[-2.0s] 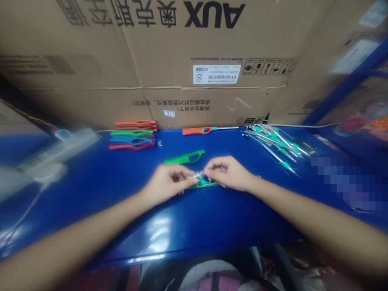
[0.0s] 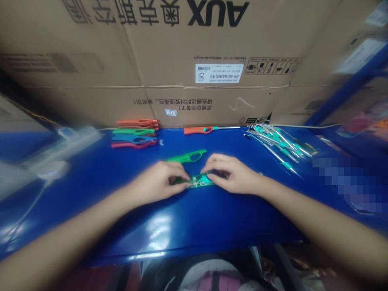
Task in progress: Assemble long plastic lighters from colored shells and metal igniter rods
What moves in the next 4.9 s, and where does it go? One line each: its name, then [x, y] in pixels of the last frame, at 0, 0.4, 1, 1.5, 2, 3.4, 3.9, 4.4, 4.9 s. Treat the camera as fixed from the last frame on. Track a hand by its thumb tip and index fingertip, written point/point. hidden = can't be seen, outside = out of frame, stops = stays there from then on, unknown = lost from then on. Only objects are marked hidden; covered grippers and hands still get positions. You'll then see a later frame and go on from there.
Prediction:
green shell cover half: [187, 158] [187, 158] [187, 158] [187, 158] [187, 158] [186, 158] [198, 167] [198, 178] [198, 179]
left hand: [190, 186]/[193, 183] [189, 185]/[192, 186] [188, 188]/[192, 185] [186, 188]/[189, 184] [193, 195]/[204, 188] [180, 165]/[181, 162] [188, 165]/[190, 167] [189, 187]/[196, 177] [186, 187]/[192, 178]
right hand: [209, 177]/[202, 175] [212, 196]/[194, 183] [213, 200]/[195, 184] [216, 183]/[205, 179] [216, 181]/[214, 184] [215, 167]/[212, 165] [209, 174]/[202, 155] [208, 186]/[203, 172] [207, 187]/[201, 174]

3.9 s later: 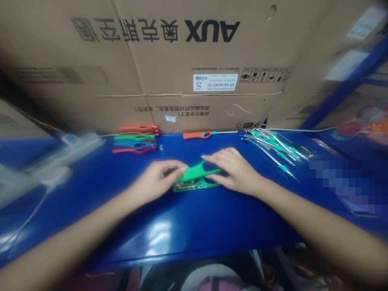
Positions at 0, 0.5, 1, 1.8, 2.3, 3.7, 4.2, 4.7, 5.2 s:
green shell cover half: [197, 171] [197, 182] [197, 183] [197, 177] [198, 171] [195, 177] [196, 173] [193, 169] [194, 172]
green shell half with igniter rod: [195, 185] [197, 187] [197, 187] [197, 180] [198, 174] [196, 178] [197, 174] [194, 170] [195, 173]
left hand: [188, 170]/[190, 171] [188, 191]/[195, 181] [186, 191]/[192, 182] [188, 185]/[191, 180] [186, 178]/[188, 175] [189, 186]/[192, 181] [188, 182]/[192, 174] [185, 177]/[187, 170] [189, 181]/[192, 175]
right hand: [208, 178]/[201, 159] [207, 190]/[202, 177] [206, 191]/[200, 178] [208, 182]/[203, 178] [208, 175]/[208, 169] [213, 178]/[210, 178] [218, 174]/[214, 165] [222, 164]/[220, 163] [214, 174]/[210, 165]

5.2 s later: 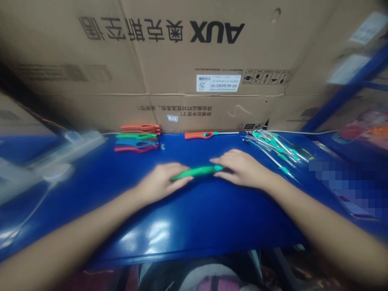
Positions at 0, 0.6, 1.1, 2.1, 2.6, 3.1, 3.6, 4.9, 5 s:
green shell cover half: [195, 171] [195, 174] [196, 170] [197, 142] stops
green shell half with igniter rod: [196, 173] [197, 177] [198, 172] [200, 143] stops
blue shell cover half: [136, 144] [136, 144] [136, 144] [136, 144] [136, 144] [136, 144] [121, 142] [179, 161] [187, 174]
blue shell base half: hidden hidden hidden hidden hidden hidden hidden [179, 164] [187, 176]
left hand: [191, 180]/[194, 174] [194, 180]/[189, 190] [193, 178]/[196, 170] [191, 146]/[194, 142] [190, 142]/[193, 138] [179, 156]/[179, 153] [155, 152]/[156, 150] [176, 168]/[174, 169] [186, 179]/[184, 179]
right hand: [216, 174]/[211, 165] [217, 175]/[221, 174] [218, 170]/[218, 169] [218, 162]/[215, 151] [215, 164]/[212, 153] [215, 164]/[212, 153] [211, 179]/[211, 155] [212, 179]/[208, 155] [211, 179]/[201, 160]

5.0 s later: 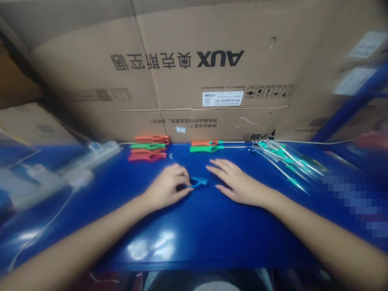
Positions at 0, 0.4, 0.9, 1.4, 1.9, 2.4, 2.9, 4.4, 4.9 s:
blue shell cover half: [193, 183] [199, 188] [205, 185] [203, 180] [202, 185] [199, 176] stops
blue shell base half: [193, 185] [199, 190] [206, 171] [204, 205] [205, 204] [205, 199] [205, 197] [200, 190] [201, 189]
left hand: [192, 187]/[190, 188] [195, 193]/[201, 177] [192, 188]/[194, 167] [193, 190]/[195, 169] [194, 193]/[200, 177] [192, 201]/[202, 189] [192, 196]/[202, 190] [184, 199]/[192, 191] [193, 190]/[197, 182]
right hand: [217, 188]/[207, 170] [215, 198]/[213, 194] [225, 166]/[223, 168] [221, 195]/[232, 200] [219, 195]/[218, 192] [222, 192]/[221, 190] [222, 192]/[222, 190] [237, 176]/[236, 174] [229, 182]/[226, 181]

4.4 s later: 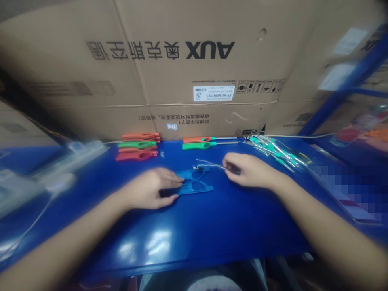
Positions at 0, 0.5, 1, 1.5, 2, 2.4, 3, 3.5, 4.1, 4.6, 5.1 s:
metal igniter rod with wires: [223, 167] [218, 173] [218, 174] [218, 176] [217, 184] [217, 187] [217, 187] [216, 188] stops
left hand: [177, 198]/[185, 190] [186, 188]/[189, 180] [182, 186]/[188, 178] [182, 184]/[189, 179] [183, 184]/[188, 180] [182, 188]/[188, 185] [184, 188]/[190, 184] [186, 188]/[192, 185] stops
right hand: [230, 172]/[228, 170] [221, 178]/[218, 178] [218, 179]/[215, 178] [219, 180]/[212, 180] [215, 186]/[213, 186] [216, 188]/[214, 189] [218, 189]/[215, 192] [213, 187]/[215, 190] [211, 192]/[207, 188] [210, 192]/[209, 190] [209, 190]/[209, 189]

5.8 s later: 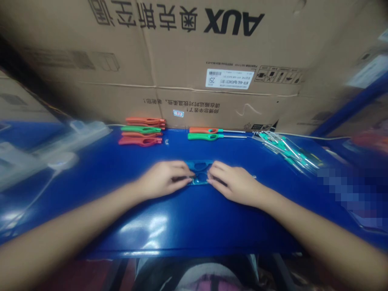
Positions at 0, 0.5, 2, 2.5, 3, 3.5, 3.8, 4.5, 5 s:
blue shell base half: [198, 180] [197, 180] [199, 180] [199, 182] [201, 184] [203, 186] [206, 186] [205, 185] [200, 186]
left hand: [190, 181]/[197, 178] [188, 179]/[198, 177] [190, 191]/[196, 174] [194, 187]/[202, 173] [196, 190]/[205, 178] [194, 192]/[203, 186] [193, 192]/[206, 190] [192, 190]/[203, 189] [193, 191]/[197, 172]
right hand: [211, 181]/[210, 181] [212, 183]/[208, 185] [212, 182]/[210, 184] [214, 180]/[216, 182] [212, 180]/[213, 183] [217, 186]/[215, 186] [219, 186]/[217, 188] [218, 187]/[216, 188] [218, 184]/[217, 185]

